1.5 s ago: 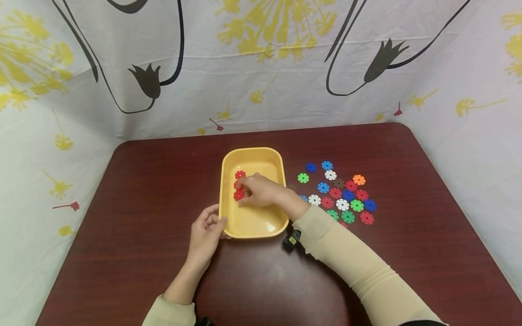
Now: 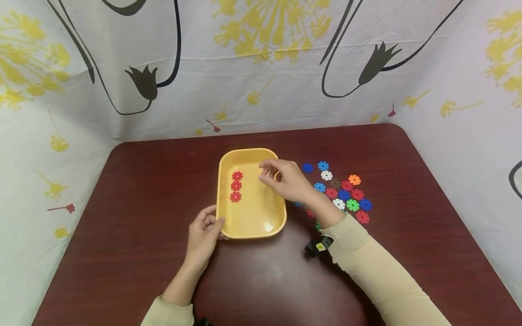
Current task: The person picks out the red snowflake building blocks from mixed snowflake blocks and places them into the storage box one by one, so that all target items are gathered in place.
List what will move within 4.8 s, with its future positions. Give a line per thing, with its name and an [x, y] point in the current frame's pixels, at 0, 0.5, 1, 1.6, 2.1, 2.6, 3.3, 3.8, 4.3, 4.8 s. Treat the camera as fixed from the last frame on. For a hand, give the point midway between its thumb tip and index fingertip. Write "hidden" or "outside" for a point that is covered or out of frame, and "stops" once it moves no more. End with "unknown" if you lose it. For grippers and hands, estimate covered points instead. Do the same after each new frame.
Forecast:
right hand: [264, 173] [279, 174] [293, 179] [301, 187] [304, 194] [307, 200] [313, 209] [315, 213] stops

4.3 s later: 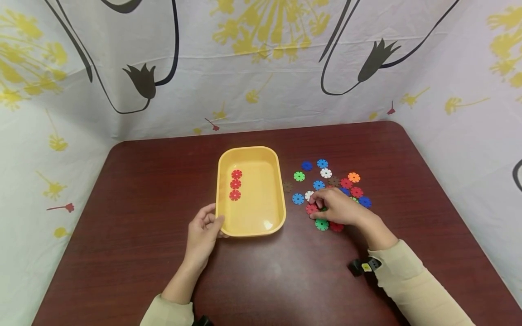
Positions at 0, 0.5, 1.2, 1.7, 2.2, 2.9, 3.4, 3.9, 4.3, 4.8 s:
red snowflake block: [312, 209] [312, 209] [313, 206] [313, 206] [312, 205] [311, 202] [305, 191] [293, 185] [282, 185] [269, 187]
right hand: [315, 212] [316, 212] [317, 209] [318, 210] [315, 207] [311, 206] [304, 194] [293, 189] [283, 188] [270, 190]

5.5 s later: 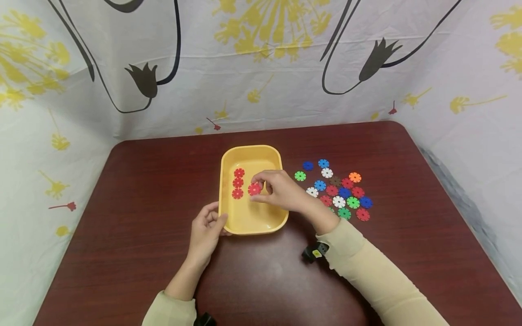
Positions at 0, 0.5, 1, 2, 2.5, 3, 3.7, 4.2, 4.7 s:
red snowflake block: [254, 189] [242, 193] [239, 201] [237, 206] stops
right hand: [256, 193] [244, 197] [240, 204] [243, 197] [267, 186] [302, 182] [327, 200] stops

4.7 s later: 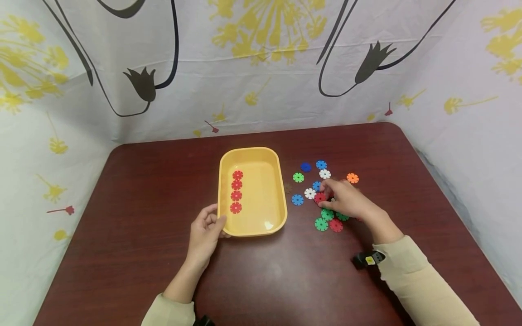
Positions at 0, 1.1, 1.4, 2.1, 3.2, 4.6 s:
red snowflake block: [321, 198] [298, 181] [284, 184] [260, 190] [240, 219] [235, 220]
right hand: [325, 201] [299, 186] [285, 186] [263, 194] [243, 223] [251, 194]

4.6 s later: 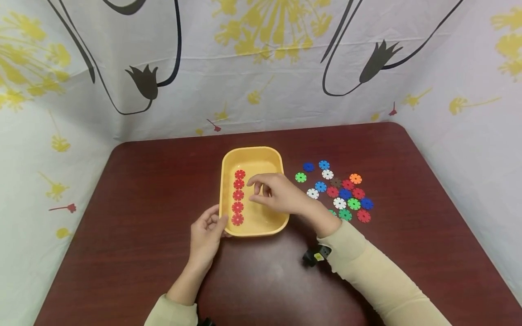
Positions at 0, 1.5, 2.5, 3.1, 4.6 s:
red snowflake block: [333, 192] [333, 192] [333, 192] [332, 193] [322, 179]
right hand: [253, 194] [328, 182] [337, 194] [336, 196] [324, 181]

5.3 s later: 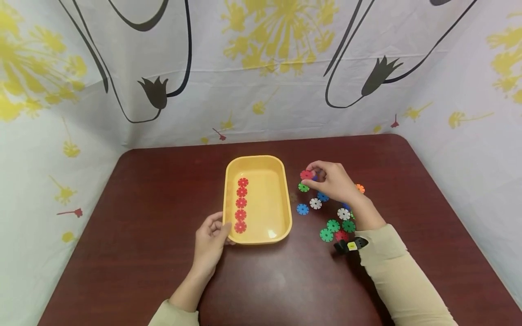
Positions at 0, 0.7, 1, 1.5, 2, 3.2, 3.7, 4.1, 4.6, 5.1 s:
red snowflake block: [307, 175] [282, 174] [276, 173] [265, 171] [257, 173] [254, 176] [255, 179] stops
right hand: [309, 178] [284, 176] [279, 175] [267, 173] [259, 175] [257, 177] [255, 171] [263, 167] [279, 169] [300, 169]

